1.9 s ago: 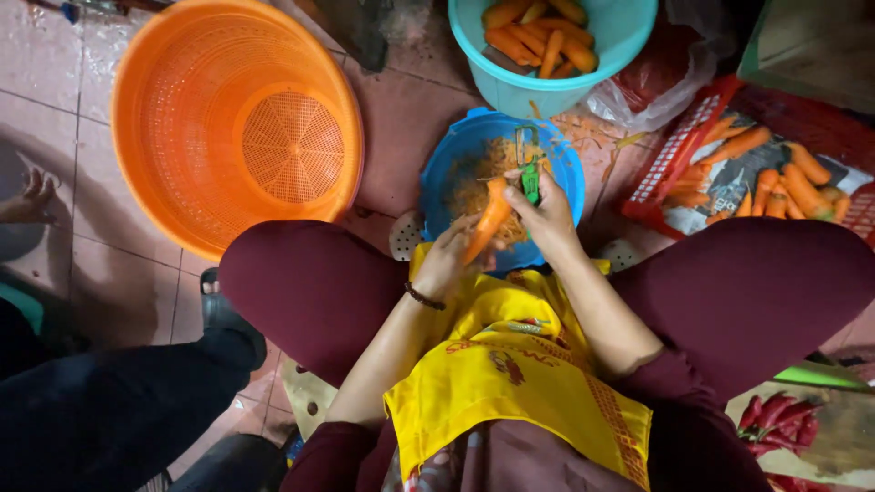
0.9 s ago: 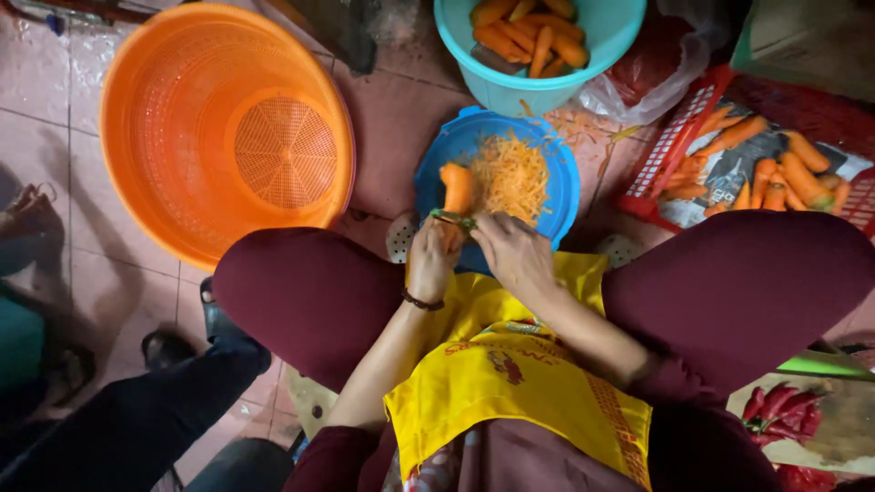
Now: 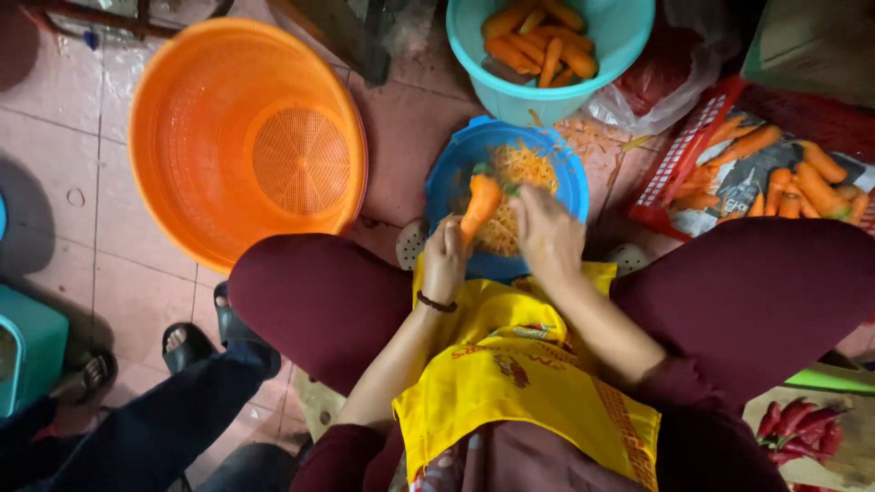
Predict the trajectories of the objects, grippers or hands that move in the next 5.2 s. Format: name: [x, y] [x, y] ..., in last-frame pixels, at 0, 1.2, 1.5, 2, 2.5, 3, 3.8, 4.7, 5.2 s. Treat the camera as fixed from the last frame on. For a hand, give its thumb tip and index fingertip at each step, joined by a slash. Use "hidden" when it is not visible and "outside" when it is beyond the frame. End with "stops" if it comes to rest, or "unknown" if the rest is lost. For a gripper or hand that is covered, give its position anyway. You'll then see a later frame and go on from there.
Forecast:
green vegetable peeler: [502, 183] [467, 221] [518, 173] [486, 198] [467, 220] [509, 179] [489, 196] [527, 170] [491, 176]
left hand: [453, 223]/[468, 223] [442, 220]/[461, 220] [460, 222]/[478, 229] [443, 232]/[457, 209] [456, 226]/[463, 210] [463, 230]/[467, 206] [450, 222]/[469, 214] [474, 229]/[487, 227] [469, 226]/[461, 205]
right hand: [507, 205]/[516, 205] [483, 227]/[495, 230] [513, 181]/[510, 182] [500, 217]/[501, 207] [492, 222]/[496, 222] [516, 198]/[520, 190] [504, 210]/[503, 204] [513, 185]/[520, 179] [503, 200]/[511, 195]

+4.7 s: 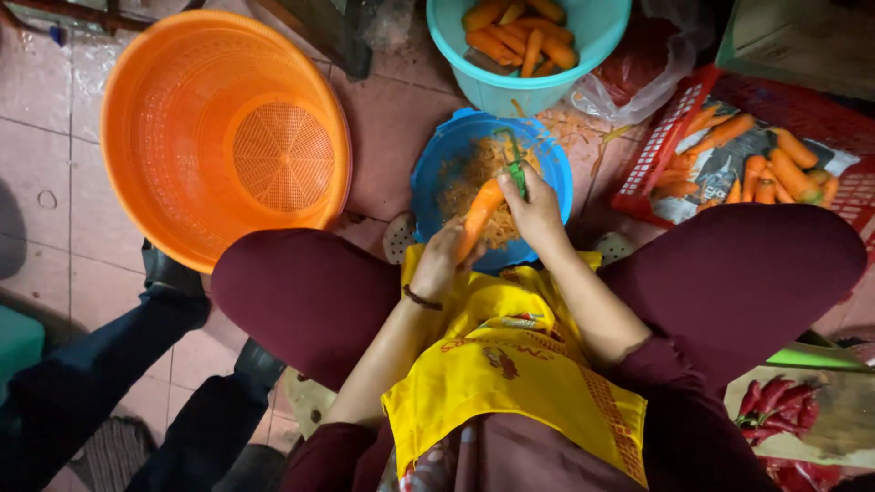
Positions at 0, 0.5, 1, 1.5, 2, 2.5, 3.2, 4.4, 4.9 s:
thick curved carrot: [480, 215] [460, 196] [465, 200] [461, 211] [457, 213] [459, 205] [450, 207] stops
green vegetable peeler: [514, 165] [479, 171] [465, 197] [482, 192] [475, 186] [466, 200] [470, 193] [460, 206] [485, 188]
left hand: [462, 225]/[476, 223] [457, 222]/[449, 202] [459, 224]/[448, 193] [444, 221]/[458, 212] [424, 225]/[448, 230] [456, 230]/[447, 211] [428, 224]/[436, 217] [459, 225]/[437, 201] [450, 219]/[441, 205]
right hand: [500, 181]/[507, 174] [491, 195]/[499, 191] [488, 208]/[497, 201] [490, 209]/[501, 208] [488, 207]/[496, 202] [479, 212]/[487, 206] [479, 211]/[489, 207] [480, 215]/[490, 216] [496, 207]/[510, 219]

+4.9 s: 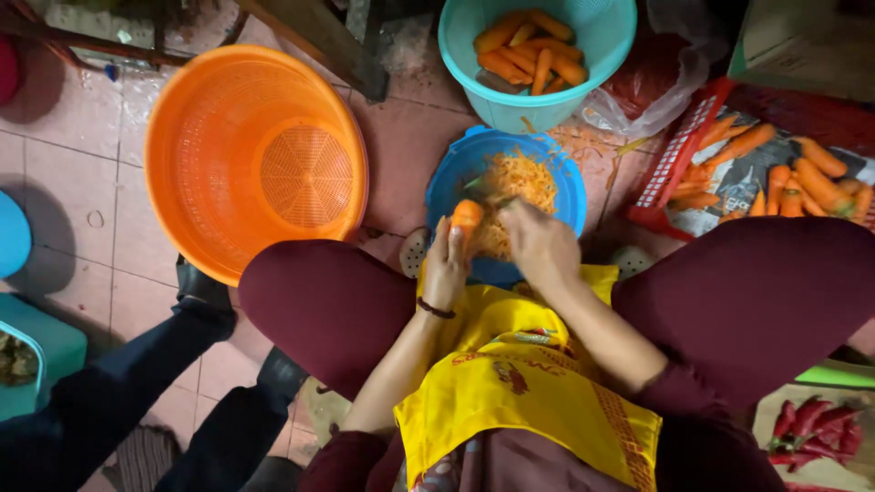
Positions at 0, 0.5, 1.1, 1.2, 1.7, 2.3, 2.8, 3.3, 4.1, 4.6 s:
thick curved carrot: [465, 221] [461, 225] [465, 222] [468, 225] [463, 219] [470, 219] [474, 229] [469, 220] [481, 217] [504, 226]
green vegetable peeler: [495, 198] [473, 212] [465, 226] [480, 205] [468, 229] [481, 217] [498, 199] [488, 206] [509, 198] [523, 197]
left hand: [461, 228]/[453, 215] [446, 229]/[462, 219] [448, 227]/[452, 211] [464, 235]/[463, 211] [445, 225]/[460, 215] [463, 227]/[471, 216] [453, 226]/[473, 226] [454, 221]/[471, 217] [489, 234]/[482, 223] [501, 248]/[484, 224]
right hand: [506, 216]/[520, 228] [492, 226]/[501, 223] [490, 230]/[499, 224] [493, 220]/[504, 213] [492, 231]/[499, 232] [500, 220]/[509, 228] [505, 211]/[515, 217] [497, 224]/[506, 223] [495, 211]/[515, 187] [504, 220]/[525, 198]

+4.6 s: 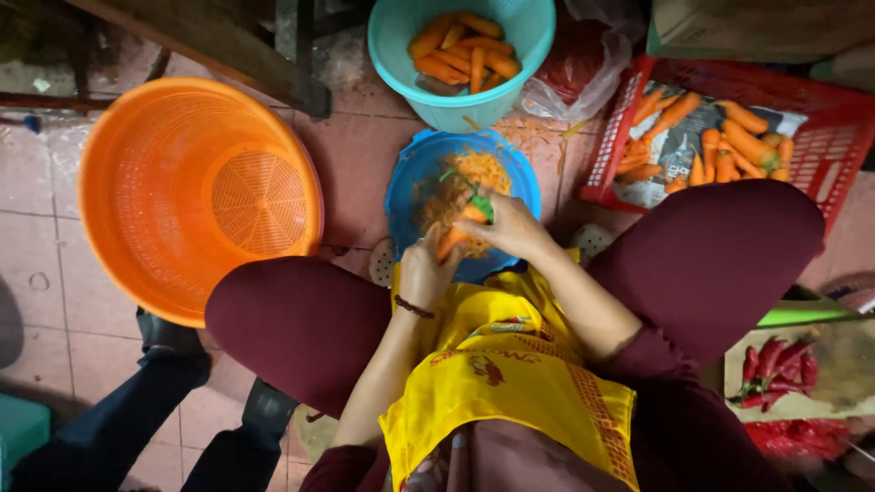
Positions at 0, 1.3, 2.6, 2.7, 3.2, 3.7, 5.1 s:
green vegetable peeler: [474, 198] [733, 193] [438, 231] [429, 255] [433, 226] stops
left hand: [463, 251]/[443, 230] [458, 247]/[452, 212] [400, 222]/[414, 203] [395, 222]/[408, 205] [412, 231]/[424, 217] [411, 235]/[421, 219] [401, 235]/[415, 218]
right hand: [459, 223]/[477, 199] [708, 199]/[720, 204] [449, 246]/[454, 237] [446, 268]/[448, 256] [456, 244]/[459, 237] [454, 240]/[459, 232] [450, 241]/[454, 231]

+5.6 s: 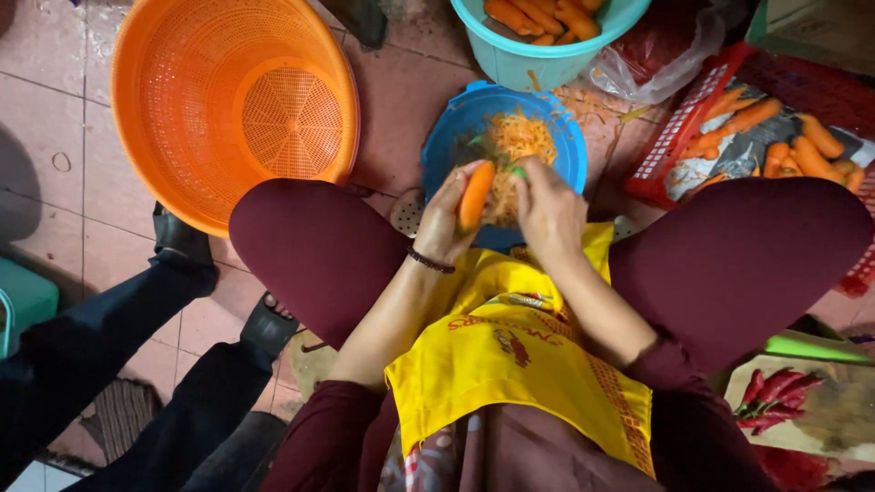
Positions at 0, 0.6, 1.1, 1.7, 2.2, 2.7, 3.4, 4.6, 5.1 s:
green vegetable peeler: [502, 159] [485, 210] [476, 220] [494, 184] [519, 162] [510, 195] [504, 188] [490, 219] [503, 218]
short straight carrot: [476, 195] [455, 182] [462, 189] [471, 203] [481, 202] [476, 201] [478, 209] [473, 201] [489, 212]
left hand: [455, 172]/[474, 163] [439, 170]/[455, 152] [446, 172]/[458, 156] [450, 177]/[468, 163] [463, 179]/[479, 170] [458, 178]/[473, 166] [465, 179]/[482, 169] [458, 177]/[471, 167] [473, 186]/[485, 174]
right hand: [510, 185]/[520, 183] [493, 214]/[502, 207] [485, 224]/[496, 221] [500, 199]/[510, 197] [517, 186]/[527, 185] [511, 210]/[524, 207] [511, 206]/[517, 204] [509, 231]/[514, 228] [516, 233]/[520, 228]

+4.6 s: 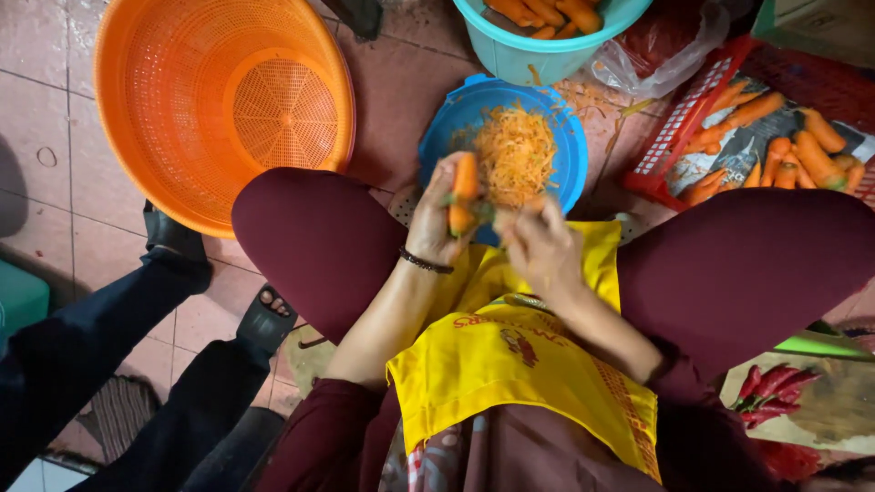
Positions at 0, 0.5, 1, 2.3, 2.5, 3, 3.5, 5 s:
green vegetable peeler: [481, 210] [494, 210] [541, 184] [524, 188] [501, 228] [498, 225] [532, 180] [493, 235]
short straight carrot: [463, 193] [480, 203] [501, 224] [491, 216] [489, 202] [487, 200] [503, 215] [485, 195]
left hand: [448, 168]/[461, 157] [463, 177]/[475, 164] [486, 193]/[499, 185] [483, 185]/[495, 171] [480, 180]/[494, 171] [471, 177]/[485, 164] [488, 186]/[500, 170] [470, 174]/[488, 159]
right hand: [501, 223]/[505, 219] [508, 225]/[512, 219] [538, 205]/[554, 199] [527, 211]/[536, 207] [519, 234]/[528, 227] [514, 236]/[520, 232] [543, 206]/[549, 205] [515, 239]/[521, 240]

